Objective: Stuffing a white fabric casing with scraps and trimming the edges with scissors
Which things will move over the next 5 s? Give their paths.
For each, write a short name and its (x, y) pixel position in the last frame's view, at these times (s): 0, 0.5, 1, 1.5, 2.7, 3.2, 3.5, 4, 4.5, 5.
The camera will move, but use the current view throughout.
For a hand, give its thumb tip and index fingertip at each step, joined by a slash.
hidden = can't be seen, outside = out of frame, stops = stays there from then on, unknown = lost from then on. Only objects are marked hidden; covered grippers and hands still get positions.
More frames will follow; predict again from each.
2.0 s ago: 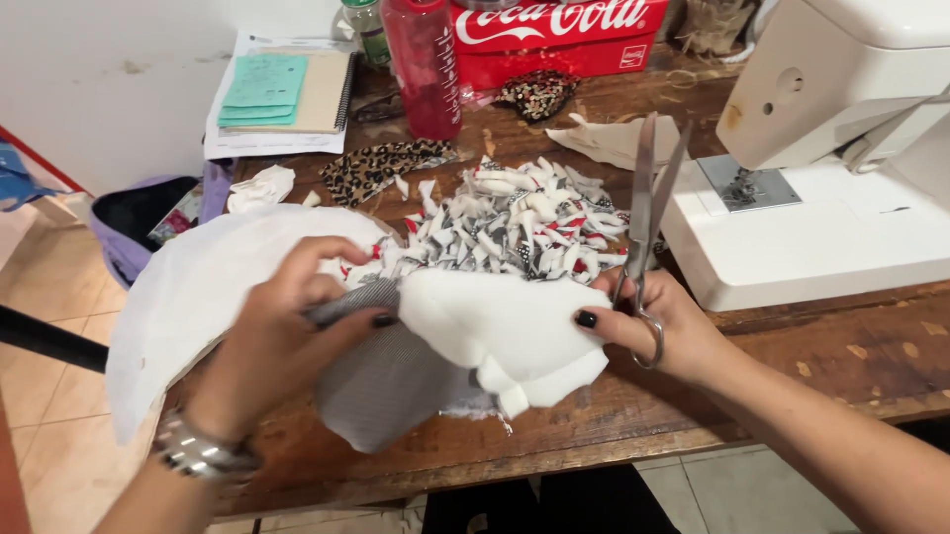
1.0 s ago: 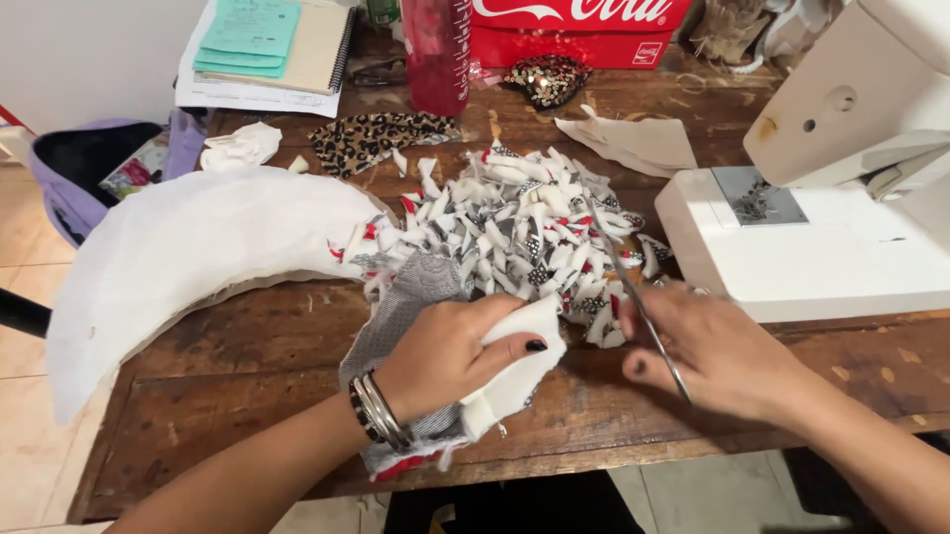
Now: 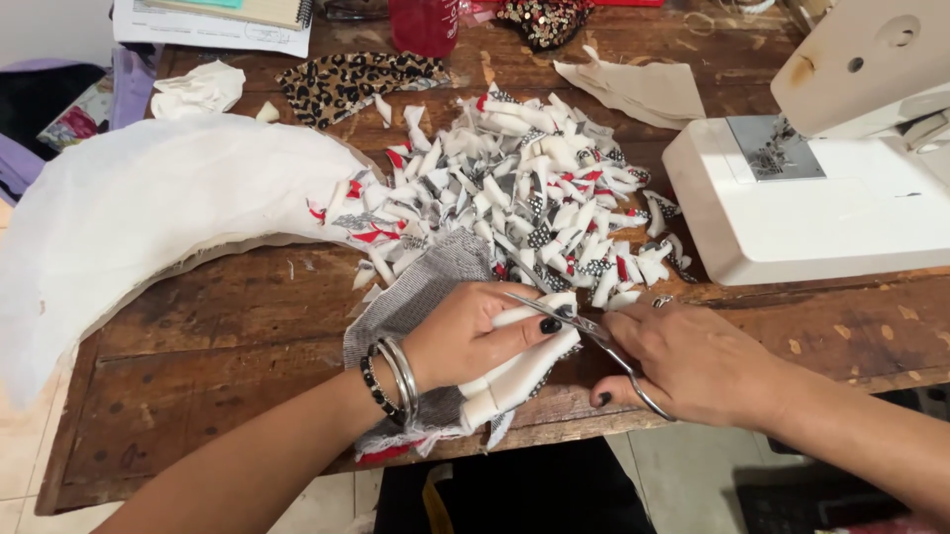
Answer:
metal scissors: (585, 326) (614, 329) (594, 336) (598, 337) (571, 331) (566, 326) (572, 335) (590, 311) (571, 338) (573, 343)
white padding and gray fabric bundle: (463, 353) (462, 350) (461, 354) (468, 354) (482, 365) (490, 364) (492, 372) (490, 373) (493, 379) (496, 383)
left hand: (545, 328)/(552, 332) (538, 338)/(545, 312) (540, 337)/(551, 336) (538, 335)/(542, 340) (535, 316)/(528, 302) (538, 320)/(533, 316) (536, 323)/(521, 332) (535, 332)/(534, 317) (544, 349)/(539, 353) (552, 347)/(536, 359)
right hand: (593, 394)/(625, 348) (619, 404)/(659, 361) (597, 401)/(640, 356) (603, 402)/(640, 365) (567, 384)/(610, 366) (565, 390)/(616, 367) (566, 386)/(622, 371) (591, 372)/(633, 363) (582, 408)/(628, 351) (577, 400)/(625, 357)

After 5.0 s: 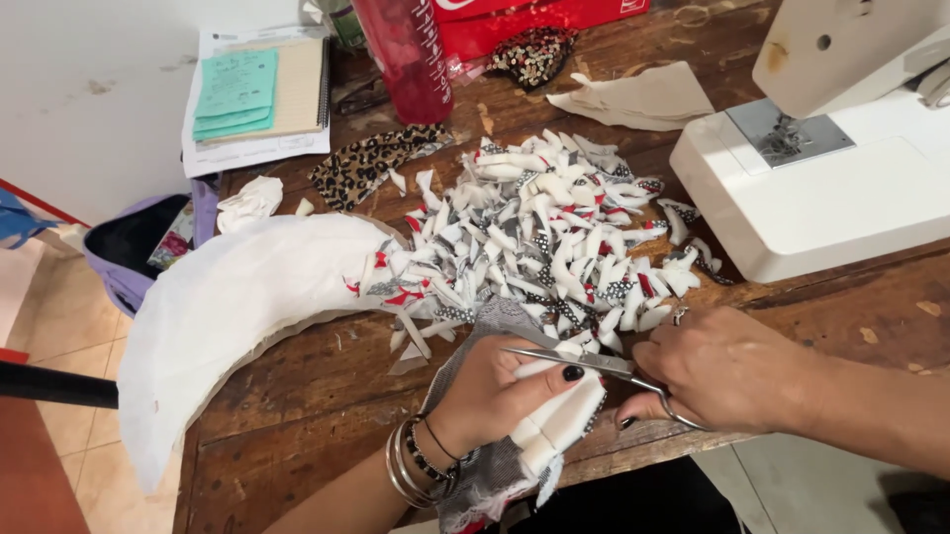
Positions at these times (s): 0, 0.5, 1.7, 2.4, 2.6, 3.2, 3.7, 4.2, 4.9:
metal scissors: (609, 365) (613, 358) (613, 167) (631, 164) (635, 192) (562, 205) (643, 155) (646, 181) (676, 196)
white padding and gray fabric bundle: (527, 418) (518, 415) (453, 296) (496, 290) (524, 320) (514, 320) (506, 249) (508, 276) (545, 290)
left hand: (575, 375)/(563, 389) (564, 370)/(571, 358) (450, 258)/(443, 242) (498, 223)/(497, 181) (618, 361)/(544, 206) (468, 346)/(609, 281) (500, 247)/(463, 157) (525, 263)/(496, 192) (541, 277)/(568, 204)
right hand: (621, 423)/(667, 371) (627, 422)/(672, 377) (531, 262)/(518, 215) (551, 240)/(549, 206) (545, 267)/(539, 222) (531, 298)/(530, 279) (561, 237)/(559, 200) (588, 270)/(559, 236) (565, 250)/(560, 221)

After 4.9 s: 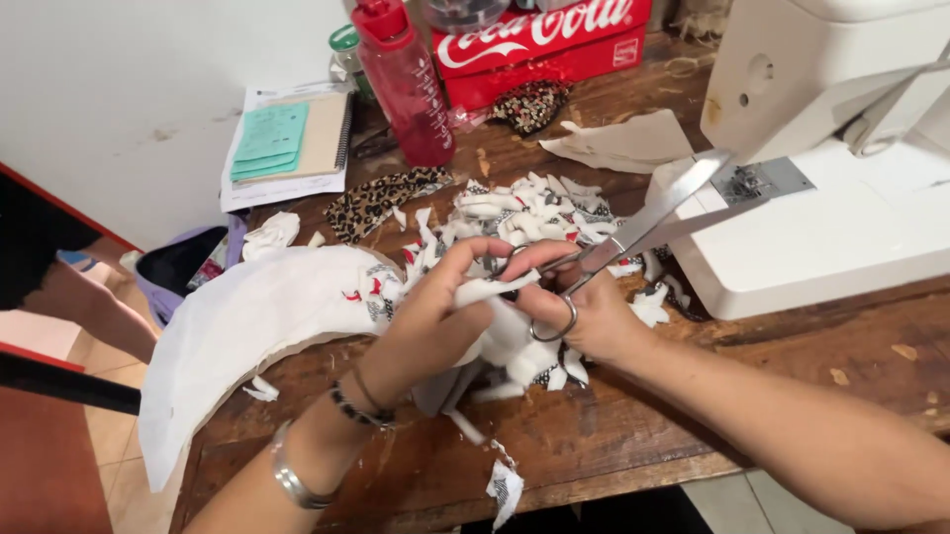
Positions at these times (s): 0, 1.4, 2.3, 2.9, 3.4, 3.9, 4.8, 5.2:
metal scissors: (612, 249) (616, 366) (580, 356) (586, 366) (575, 354) (595, 356) stops
white padding and gray fabric bundle: (493, 329) (353, 311) (472, 398) (473, 385) (481, 393) (467, 395) (468, 401) (470, 406)
small white patterned fabric scrap: (505, 491) (500, 366) hidden hidden hidden hidden hidden hidden
left hand: (485, 318)/(515, 254) (323, 263)/(315, 232) (493, 344)/(511, 330) (489, 345)/(502, 323) (500, 348)/(508, 339) (484, 352)/(491, 340) (503, 375)/(503, 348) (499, 362)/(514, 352)
right hand: (514, 294)/(512, 268) (644, 442)/(670, 434) (581, 424)/(633, 400) (586, 431)/(632, 402) (573, 416)/(616, 407) (596, 420)/(629, 374) (606, 415)/(644, 360) (594, 428)/(616, 362)

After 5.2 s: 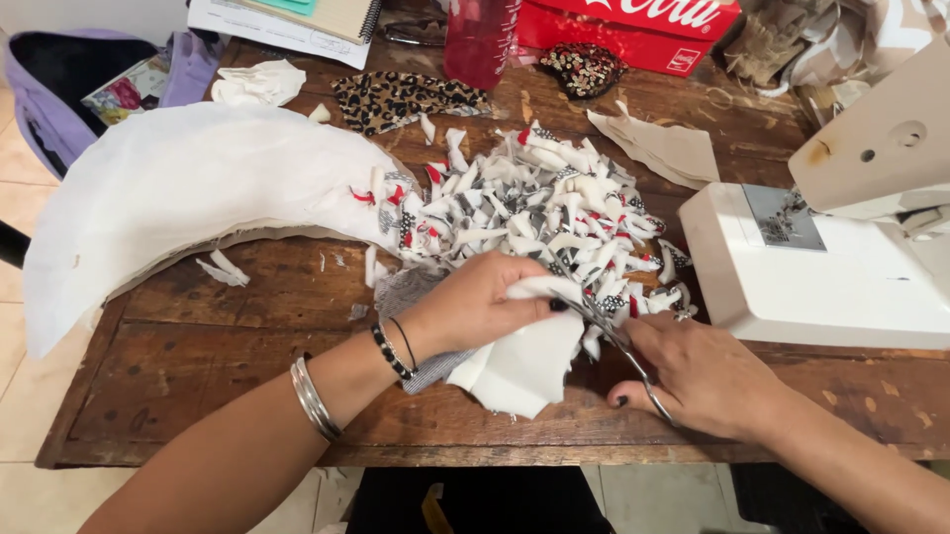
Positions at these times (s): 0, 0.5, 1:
metal scissors: (610, 331) (604, 334) (638, 245)
white padding and gray fabric bundle: (502, 349) (506, 360) (511, 286)
left hand: (551, 313)/(563, 306) (564, 323)/(552, 327) (554, 229)/(539, 204)
right hand: (606, 397)/(628, 341) (605, 393)/(651, 370) (643, 282)/(634, 266)

